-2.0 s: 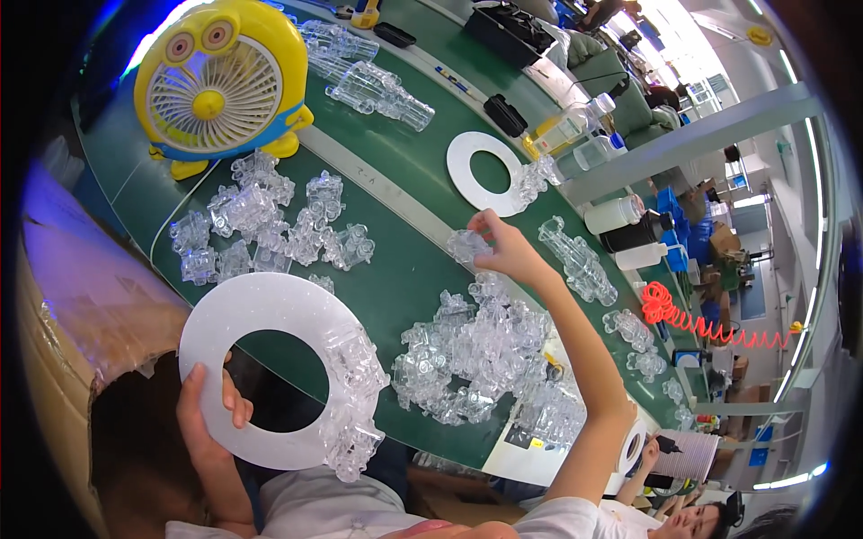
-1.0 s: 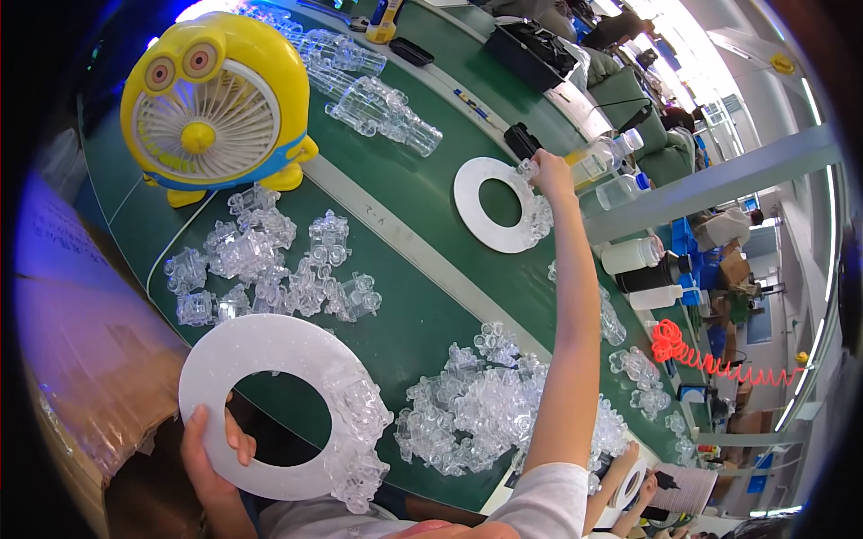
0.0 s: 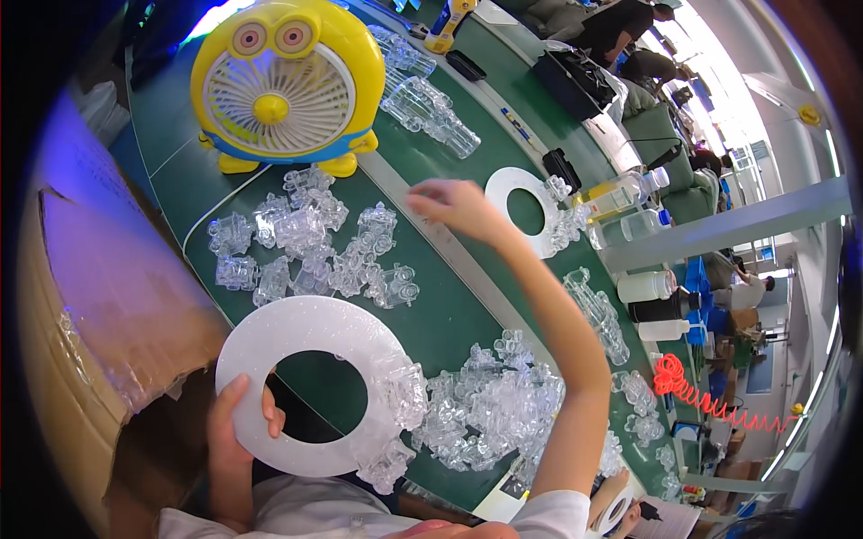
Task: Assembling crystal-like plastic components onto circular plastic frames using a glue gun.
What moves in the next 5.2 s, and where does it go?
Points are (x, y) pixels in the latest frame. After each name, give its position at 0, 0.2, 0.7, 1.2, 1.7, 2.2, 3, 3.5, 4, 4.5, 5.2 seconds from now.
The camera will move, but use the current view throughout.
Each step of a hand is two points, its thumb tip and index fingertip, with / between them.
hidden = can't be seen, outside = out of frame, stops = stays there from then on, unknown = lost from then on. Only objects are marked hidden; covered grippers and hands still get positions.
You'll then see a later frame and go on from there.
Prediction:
white ring frame with two crystal pieces: (316, 391) (323, 396) (323, 392) (321, 392) (317, 389) (317, 388) (500, 499) (503, 519) (515, 529) outside outside
small clear crystal piece: (376, 224) (381, 218) (428, 217) (529, 162) (513, 152) hidden hidden hidden hidden hidden hidden
left hand: (234, 372)/(267, 366) (243, 374)/(274, 369) (242, 367)/(274, 364) (238, 369)/(270, 366) (237, 368)/(268, 364) (244, 350)/(279, 345) (479, 476)/(484, 475) (473, 489)/(483, 487) (482, 508)/(496, 502) outside/(508, 536) outside
right hand: (418, 206)/(424, 193) (379, 220)/(390, 209) (423, 226)/(423, 198) (518, 159)/(535, 153) (501, 150)/(520, 145) (528, 197)/(541, 184) (560, 538)/(546, 519) outside/(543, 535) outside outside outside

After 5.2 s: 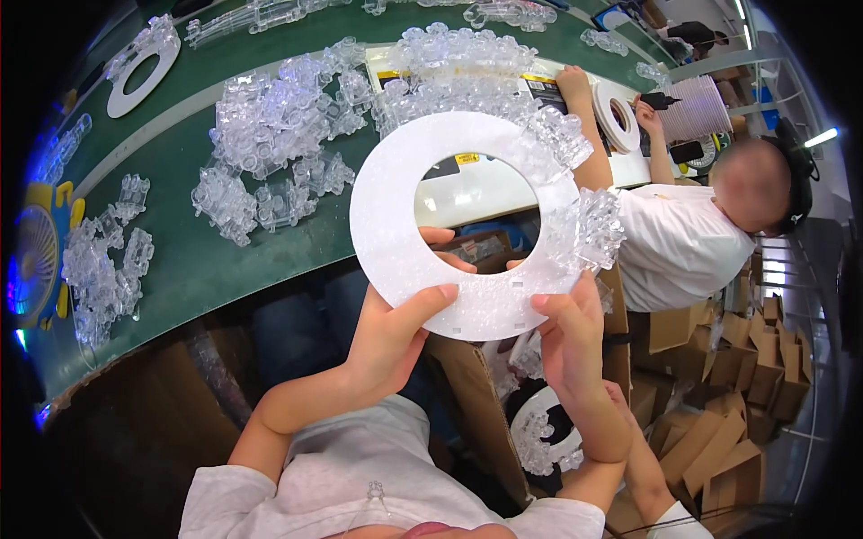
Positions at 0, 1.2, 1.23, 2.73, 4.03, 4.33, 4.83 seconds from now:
white ring frame with two crystal pieces: (475, 218) (502, 199) (511, 203) (572, 141) (591, 139) stops
white ring frame with four crystal pieces: (562, 312) (562, 312) (562, 312) (562, 312) (562, 312) (573, 307) (628, 321)
left hand: (453, 292)/(445, 234) (478, 279)/(467, 226) (491, 279)/(481, 228) (336, 254)/(336, 218) (337, 269)/(340, 228) (325, 277)/(326, 236) (327, 274)/(329, 233)
right hand: (541, 299)/(539, 249) (535, 297)/(546, 245) (550, 292)/(559, 244) (599, 162)/(601, 161) (586, 295)/(606, 256) (593, 285)/(608, 259) (655, 323)/(684, 300)

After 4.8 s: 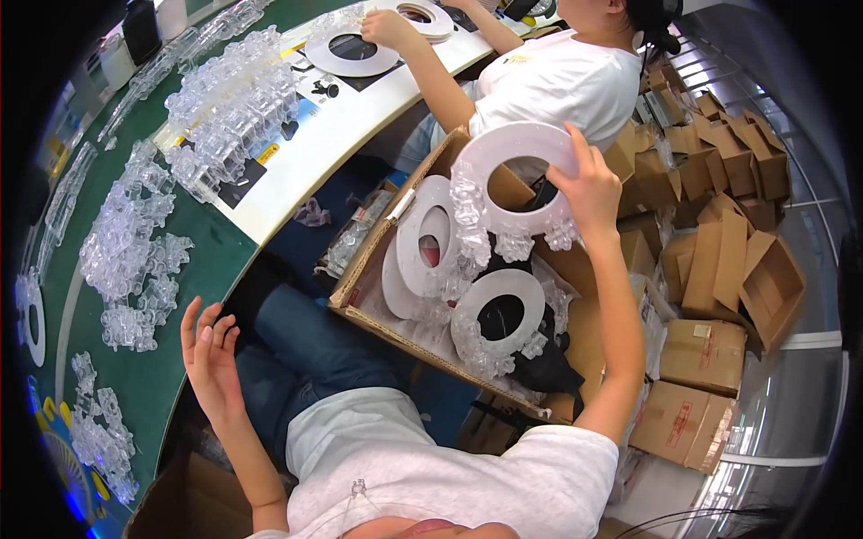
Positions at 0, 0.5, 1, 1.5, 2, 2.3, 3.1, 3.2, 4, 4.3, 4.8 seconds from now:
white ring frame with four crystal pieces: (520, 185) (525, 206) (523, 222) (459, 240) (430, 239) (368, 226) (343, 227) (338, 229) (303, 255) (225, 302) (210, 318)
left hand: (206, 328)/(198, 296) (209, 330)/(202, 298) (239, 320)/(226, 282) (417, 299)/(423, 239) (377, 293)/(401, 249) (265, 243)/(310, 215) (239, 252)/(285, 217) (233, 258)/(286, 219) (223, 295)/(272, 262) (158, 369)/(204, 343) (146, 391)/(184, 370)
right hand: (555, 169)/(568, 127) (560, 189)/(576, 156) (555, 206)/(570, 178) (486, 203)/(485, 159) (457, 199)/(459, 157) (452, 174)/(439, 162) (439, 176)/(422, 170) (435, 176)/(419, 169) (397, 203)/(382, 185) (475, 214)/(477, 181) (447, 217)/(452, 178)

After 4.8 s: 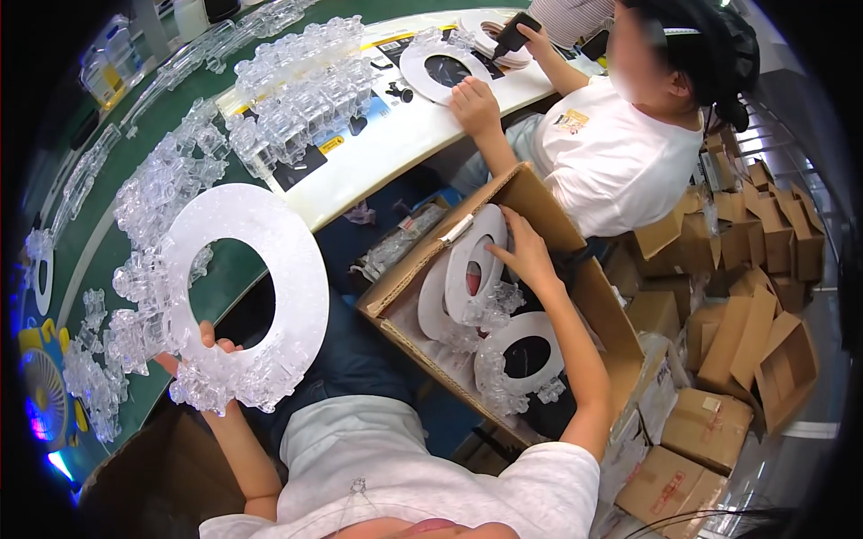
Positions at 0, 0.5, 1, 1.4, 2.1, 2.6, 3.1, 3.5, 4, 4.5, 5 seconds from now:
white ring frame with a crystal cluster: (477, 265) (520, 261) (548, 240) (540, 228) (530, 217) (524, 209) (514, 204) (503, 203) (500, 204) (500, 203) (493, 204)
left hand: (152, 349)/(197, 340) (156, 351)/(201, 342) (153, 352)/(195, 336) (158, 352)/(201, 339) (170, 364)/(211, 335) (162, 364)/(205, 339) (157, 358)/(204, 346) (162, 363)/(208, 346) (169, 365)/(215, 341) stops
right hand: (492, 246)/(505, 208) (538, 229)/(557, 196) (584, 216)/(605, 180) (583, 206)/(599, 166) (571, 202)/(590, 172) (567, 196)/(582, 167) (554, 194)/(572, 166) (542, 190)/(560, 168) (539, 191)/(558, 170) (535, 192)/(554, 168) (529, 194)/(547, 170)

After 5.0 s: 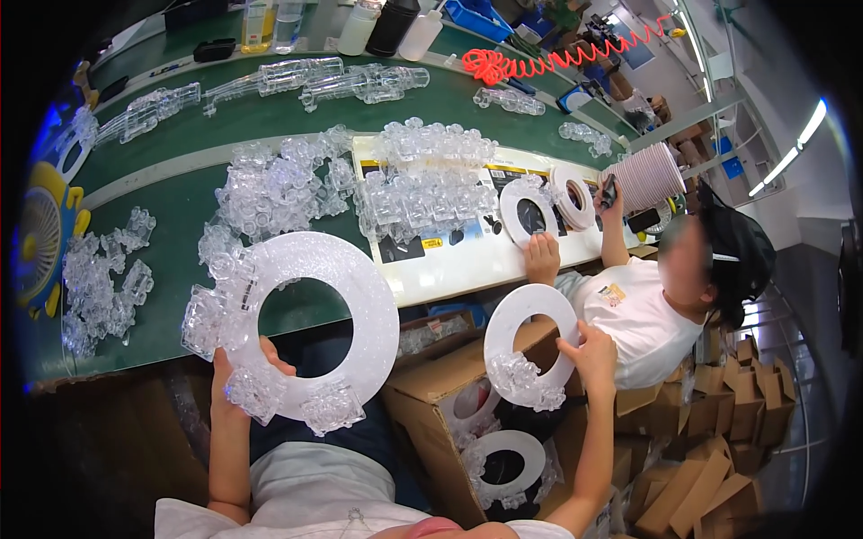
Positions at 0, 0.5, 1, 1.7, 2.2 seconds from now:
white ring frame with four crystal pieces: (306, 329) (303, 327) (304, 327) (299, 325) (275, 319)
white ring frame with a crystal cluster: (534, 344) (528, 342) (527, 343) (548, 304) (615, 192)
left hand: (205, 341)/(261, 354) (209, 346)/(263, 353) (211, 346)/(264, 351) (206, 343)/(259, 352) (175, 344)/(236, 349)
right hand: (560, 344)/(579, 329) (554, 339)/(572, 329) (552, 341)/(570, 333) (568, 313)/(579, 314) (516, 229)/(529, 208)

